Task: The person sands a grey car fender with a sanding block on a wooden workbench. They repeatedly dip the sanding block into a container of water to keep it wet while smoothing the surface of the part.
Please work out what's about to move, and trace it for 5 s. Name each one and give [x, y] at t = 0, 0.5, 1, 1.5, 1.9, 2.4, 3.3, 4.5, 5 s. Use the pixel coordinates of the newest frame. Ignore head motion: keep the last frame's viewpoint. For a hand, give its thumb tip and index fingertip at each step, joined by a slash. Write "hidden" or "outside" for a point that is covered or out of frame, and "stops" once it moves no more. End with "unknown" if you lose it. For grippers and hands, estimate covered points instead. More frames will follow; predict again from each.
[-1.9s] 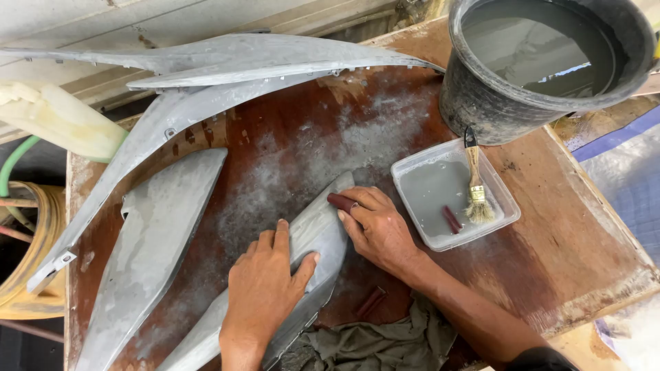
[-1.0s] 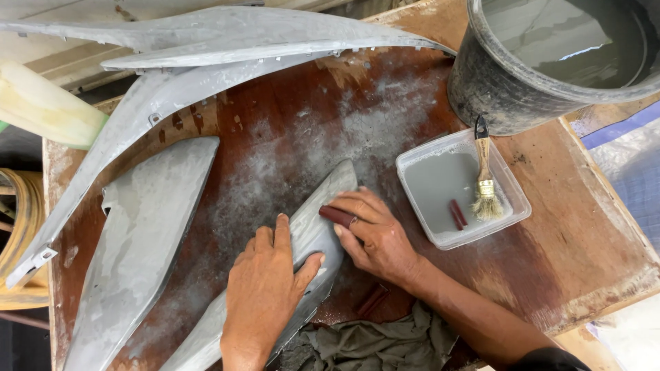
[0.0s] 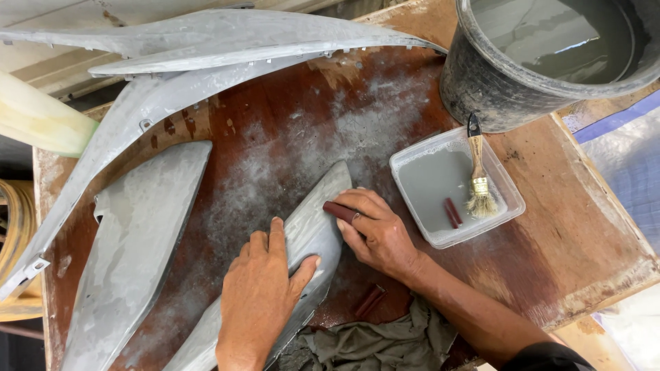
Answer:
dark red sanding block: [339, 211] [350, 191] [355, 179] [358, 187] [360, 181] [358, 173] [350, 195] [341, 215] [344, 202]
left hand: [315, 257]/[272, 225] [316, 257]/[273, 223] [315, 258]/[272, 224] [316, 259]/[273, 226] [317, 262]/[276, 226] [317, 261]/[276, 227] [319, 262]/[309, 222] [319, 261]/[298, 224] [319, 260]/[299, 223]
right hand: [341, 226]/[330, 210] [349, 204]/[342, 193] [354, 193]/[347, 184] [358, 199]/[349, 191] [360, 191]/[351, 182] [357, 183]/[349, 174] [351, 210]/[343, 199] [342, 227]/[332, 215] [345, 215]/[334, 200]

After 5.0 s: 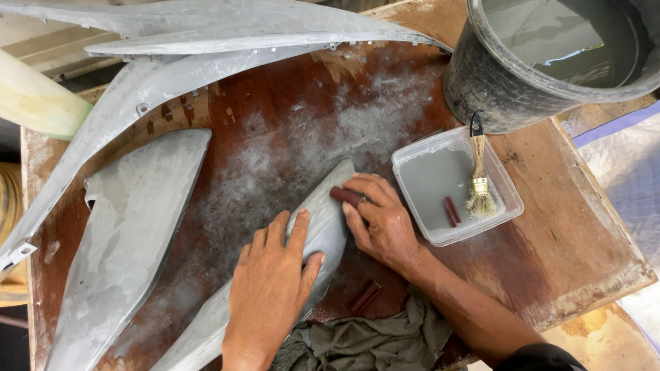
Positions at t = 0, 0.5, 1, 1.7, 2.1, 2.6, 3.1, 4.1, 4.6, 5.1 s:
dark red sanding block: [345, 196] [344, 197] [335, 208] [343, 193] [341, 190] [352, 179] [372, 167] [332, 193] stops
right hand: [346, 208]/[336, 194] [344, 210]/[334, 195] [339, 223]/[327, 212] [342, 205]/[334, 198] [340, 203]/[331, 194] [351, 193]/[341, 179] [369, 179]/[362, 169] [335, 206]/[325, 205] [339, 199]/[329, 198] [338, 202]/[337, 212]

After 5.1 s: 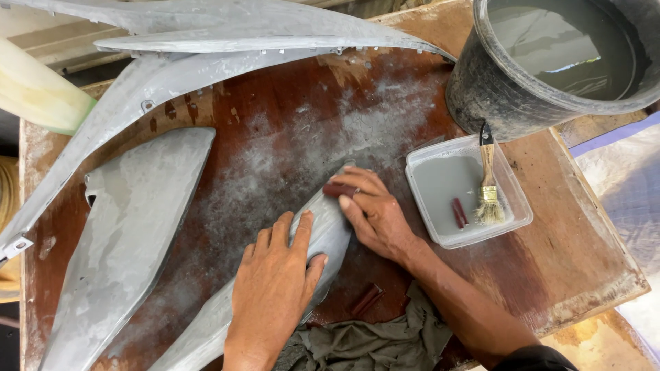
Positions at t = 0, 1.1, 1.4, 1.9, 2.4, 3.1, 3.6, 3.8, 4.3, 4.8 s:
dark red sanding block: [339, 191] [362, 163] [365, 162] [367, 176] [371, 185] [364, 191] [363, 187] [362, 192] [357, 195] [344, 209]
right hand: [343, 203]/[341, 213] [363, 174]/[353, 165] [364, 172]/[358, 162] [369, 187]/[372, 204] [367, 197]/[372, 215] [362, 204]/[357, 193] [360, 201]/[355, 192] [360, 205]/[354, 195] [354, 209]/[355, 216] [344, 224]/[336, 211]

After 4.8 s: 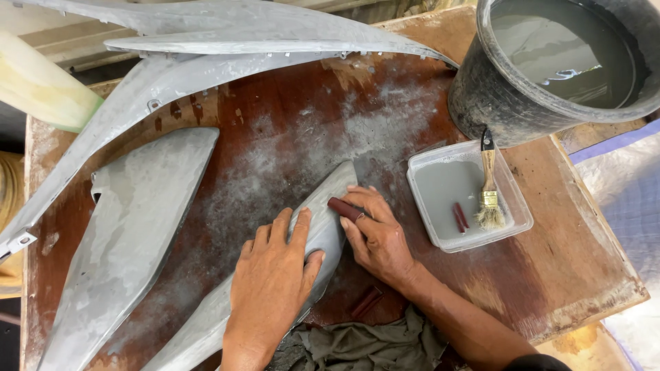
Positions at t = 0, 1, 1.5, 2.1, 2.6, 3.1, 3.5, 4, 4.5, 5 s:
dark red sanding block: [343, 208] [351, 195] [363, 182] [353, 191] [346, 195] [339, 199] [346, 186] [340, 186] [349, 177] [355, 180]
right hand: [343, 223]/[335, 210] [348, 211]/[349, 212] [362, 195]/[355, 184] [352, 207]/[353, 211] [346, 211]/[336, 197] [340, 215]/[328, 199] [345, 202]/[345, 213] [340, 202]/[336, 211] [350, 190]/[339, 178] [355, 194]/[346, 183]

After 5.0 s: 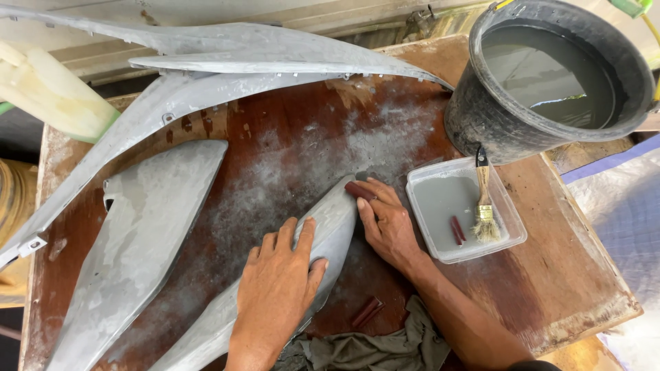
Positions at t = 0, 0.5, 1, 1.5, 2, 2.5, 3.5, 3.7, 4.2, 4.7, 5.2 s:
dark red sanding block: [360, 191] [360, 193] [365, 193] [366, 191] [367, 183] [367, 180] [365, 196] [364, 189] [362, 205] [352, 218] [346, 229]
right hand: [359, 204]/[350, 194] [360, 205]/[354, 200] [367, 205]/[357, 197] [367, 202]/[359, 198] [370, 192]/[360, 187] [367, 190]/[359, 181] [366, 209]/[356, 199] [366, 200]/[357, 194] [361, 219]/[359, 223] [352, 232]/[351, 235] [345, 245]/[347, 251]

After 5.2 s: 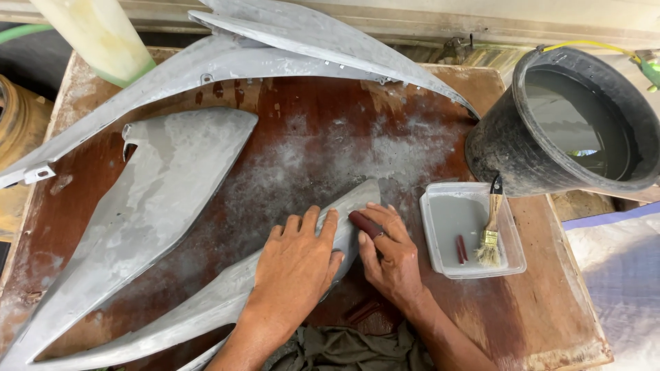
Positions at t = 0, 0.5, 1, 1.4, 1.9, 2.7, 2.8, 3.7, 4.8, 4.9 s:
dark red sanding block: [364, 223] [367, 217] [374, 212] [380, 208] [379, 209] [370, 212] [382, 204] [384, 204] [361, 216] [369, 208]
right hand: [360, 238]/[361, 244] [363, 229]/[357, 213] [370, 224]/[366, 212] [376, 219]/[374, 213] [375, 219]/[376, 218] [368, 226]/[365, 207] [378, 215]/[374, 203] [379, 214]/[376, 201] [361, 232]/[351, 214] [369, 220]/[359, 210]

